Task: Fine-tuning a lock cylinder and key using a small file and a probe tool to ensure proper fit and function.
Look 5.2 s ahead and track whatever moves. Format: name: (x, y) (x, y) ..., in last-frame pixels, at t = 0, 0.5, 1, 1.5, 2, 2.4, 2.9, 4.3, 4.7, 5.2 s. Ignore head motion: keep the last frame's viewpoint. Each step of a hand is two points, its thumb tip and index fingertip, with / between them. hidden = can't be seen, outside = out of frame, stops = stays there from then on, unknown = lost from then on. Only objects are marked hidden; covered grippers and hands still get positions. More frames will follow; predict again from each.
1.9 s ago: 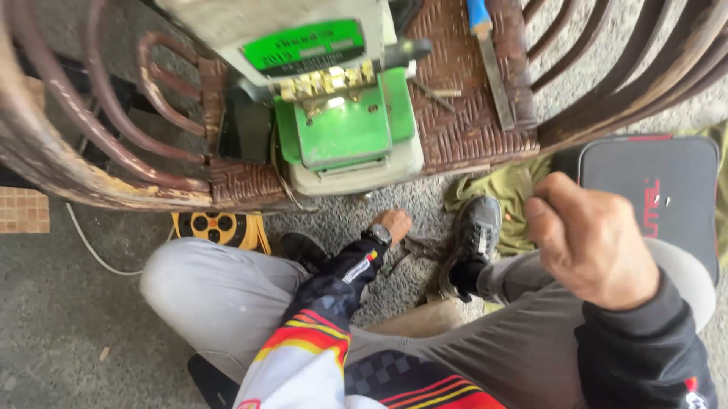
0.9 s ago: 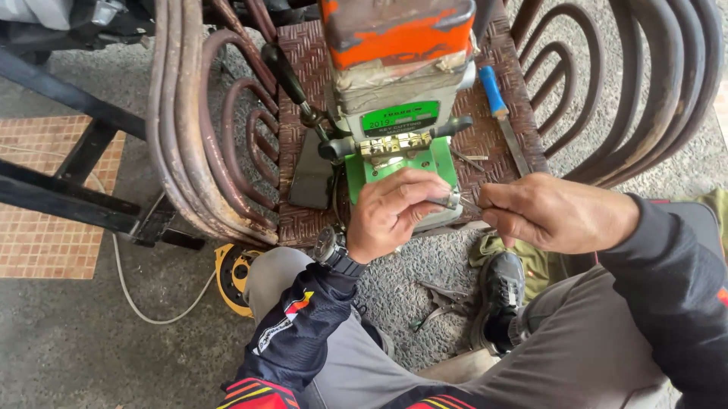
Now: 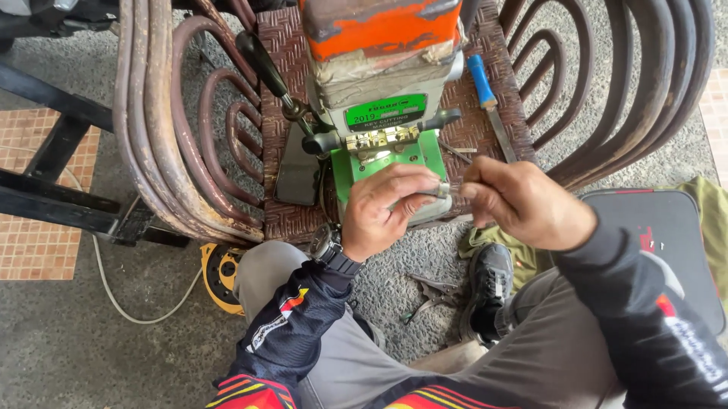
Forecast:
small metal key blade: (456, 186) (466, 187) (472, 183) (478, 188) (480, 188) (477, 190) (476, 193) stops
left hand: (435, 202)/(440, 187) (443, 194)/(446, 182) (451, 191)/(452, 169) (450, 196)/(438, 159) (450, 196)/(440, 162) (456, 212)/(434, 160) (456, 219)/(441, 169) (450, 204)/(443, 185) stops
right hand: (467, 195)/(474, 206) (477, 186)/(474, 217) (472, 185)/(466, 204) (476, 192)/(460, 191) (476, 193)/(461, 192) (481, 194)/(469, 202) (481, 196)/(469, 199) (472, 196)/(465, 198) (470, 196)/(473, 190) (468, 198)/(472, 191)

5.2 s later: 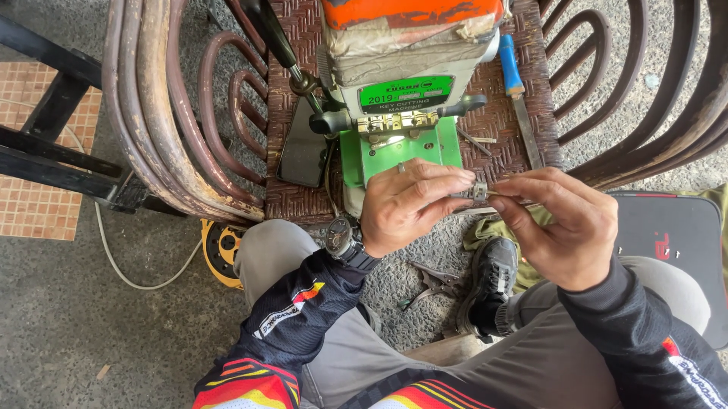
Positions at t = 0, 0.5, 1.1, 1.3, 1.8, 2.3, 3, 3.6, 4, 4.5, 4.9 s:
silver lock cylinder: (470, 192) (475, 186) (460, 223) (464, 226) (463, 194) (452, 192) (461, 189) (477, 228) (481, 237) (483, 239) (489, 222)
small metal key blade: (495, 193) (496, 184) (497, 171) stops
thin dark needle file: (475, 143) (475, 143) (475, 143) (475, 143) (473, 142) (528, 145) (559, 181) (565, 192) (549, 186) (548, 167) (527, 240)
left hand: (469, 201)/(466, 184) (469, 198)/(468, 176) (455, 236)/(462, 217) (459, 241)/(465, 219) (460, 207)/(460, 185) (452, 208)/(453, 180) (465, 204)/(467, 178) (479, 243)/(480, 215) (480, 253)/(485, 225) (480, 247)/(492, 228) (484, 228)/(490, 205)
right hand: (492, 197)/(497, 190) (518, 176)/(512, 188) (517, 167)/(519, 163) (513, 168)/(516, 163) (493, 156)/(489, 145) (521, 161)/(518, 138) (497, 188)/(505, 177) (516, 213)/(520, 202) (514, 215)/(512, 202) (515, 187)/(511, 185) (506, 228)/(489, 208)

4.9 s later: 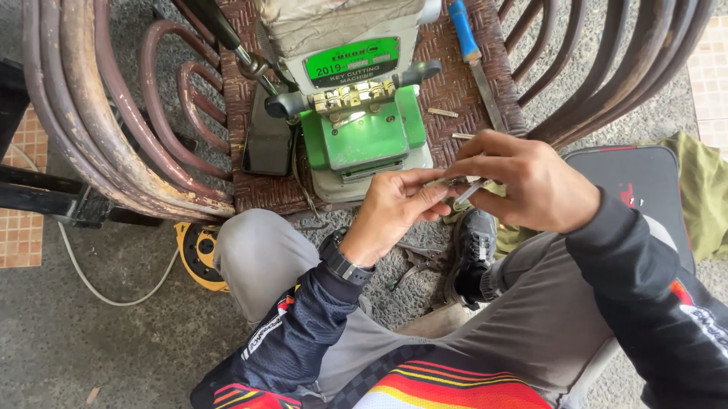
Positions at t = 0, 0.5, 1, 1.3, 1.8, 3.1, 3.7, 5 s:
silver lock cylinder: (452, 187) (506, 203) (574, 225) (585, 224) (584, 227) (543, 195) (529, 215) (533, 208)
thin dark needle file: (472, 190) (633, 223) outside outside outside hidden outside (724, 230)
left hand: (446, 193)/(452, 171) (508, 205)/(515, 203) (573, 215)/(573, 222) (587, 208)/(582, 224) (588, 212)/(580, 232) (541, 184)/(542, 195) (510, 212)/(527, 213) (515, 206)/(537, 219)
right hand: (467, 190)/(448, 172) (528, 198)/(511, 195) (594, 216)/(570, 204) (611, 218)/(587, 207) (663, 204)/(641, 195) (671, 160)/(656, 157) (591, 238)/(582, 219) (577, 223)/(567, 217)

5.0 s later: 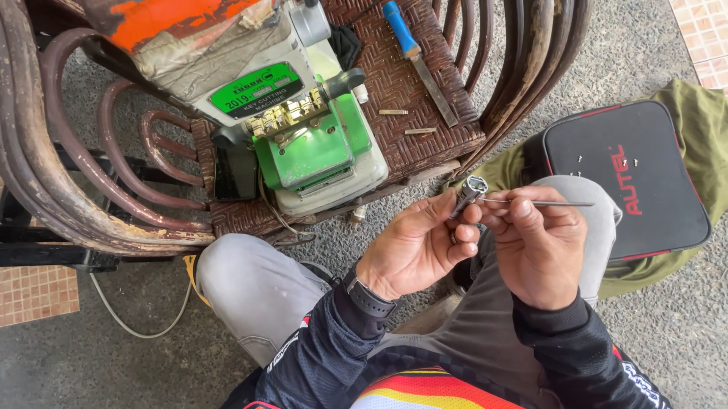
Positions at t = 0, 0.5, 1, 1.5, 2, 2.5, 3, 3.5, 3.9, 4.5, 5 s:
silver lock cylinder: (469, 194) (469, 196) (472, 192) (474, 194) (475, 201) (480, 225) (493, 246) (490, 248) (442, 247) (453, 223) hidden
thin dark needle file: (537, 203) (550, 212) (551, 208) (550, 212) (540, 190) (516, 241) (516, 276) (590, 245) (592, 147) (564, 148) hidden
left hand: (452, 195)/(473, 205) (451, 194)/(480, 209) (456, 191)/(481, 205) (458, 194)/(478, 205) (459, 200)/(474, 203) (470, 218)/(484, 223) (489, 230)/(493, 247) (483, 235)/(489, 251) (439, 236)/(444, 250) (449, 216)/(456, 228) (375, 213)/(383, 207)
right hand: (522, 202)/(514, 197) (526, 208)/(523, 202) (531, 204)/(527, 197) (528, 206)/(525, 198) (532, 194)/(504, 181) (496, 231)/(476, 216) (514, 230)/(486, 232) (575, 191)/(554, 197) (602, 153)/(601, 152) (571, 154)/(573, 156) (608, 131)/(589, 124)

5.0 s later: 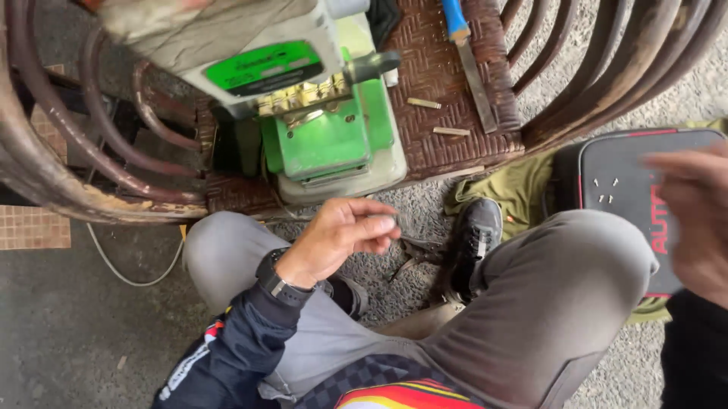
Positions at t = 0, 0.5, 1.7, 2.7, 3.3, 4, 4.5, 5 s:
silver lock cylinder: hidden hidden (378, 259) (391, 261) (390, 263) (404, 220) (384, 215) (348, 241)
small metal key blade: (450, 131) (454, 130) (419, 259) (446, 260) (446, 258) (437, 237) hidden hidden
thin dark needle file: hidden hidden (474, 312) (502, 301) (507, 295) hidden hidden hidden
left hand: (391, 227)/(400, 219) (323, 244)/(334, 227) (377, 274)/(397, 250) (399, 288)/(408, 247) (398, 288)/(406, 248) (400, 243)/(404, 211) (368, 215)/(403, 192) (322, 193)/(360, 229)
right hand: (680, 177)/(656, 162) (467, 141)/(480, 129) (429, 261)/(432, 253) (445, 258)/(460, 255) (449, 263)/(460, 252) (437, 244)/(446, 248) (399, 247)/(406, 248) (370, 271)/(373, 270)

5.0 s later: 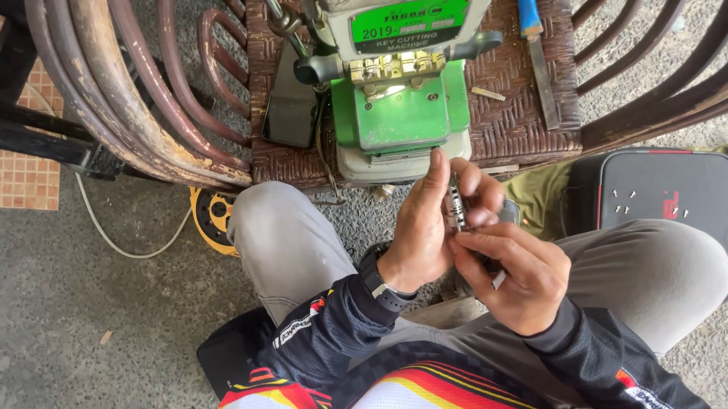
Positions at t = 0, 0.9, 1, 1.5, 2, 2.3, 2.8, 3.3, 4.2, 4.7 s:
silver lock cylinder: (456, 204) (435, 209) (435, 208) (429, 199) (434, 196) (433, 196) (435, 197) (433, 197) (435, 199) (436, 203)
thin dark needle file: hidden (526, 236) (528, 229) (521, 212) (511, 210) (507, 214) (499, 215) (515, 210) (504, 220) (502, 211)
left hand: (436, 153)/(467, 193) (428, 154)/(440, 195) (427, 154)/(440, 194) (422, 152)/(433, 186) (424, 150)/(436, 180) (423, 149)/(435, 181) (425, 150)/(434, 183) (429, 148)/(432, 185) (424, 154)/(433, 188) (426, 158)/(432, 192)
right hand: (454, 241)/(461, 239) (473, 226)/(479, 219) (475, 220)/(485, 210) (467, 199)/(485, 201) (468, 193)/(481, 198) (461, 195)/(476, 202) (456, 196)/(470, 206) (471, 196)/(485, 201) (459, 199)/(475, 213) (458, 195)/(472, 206)

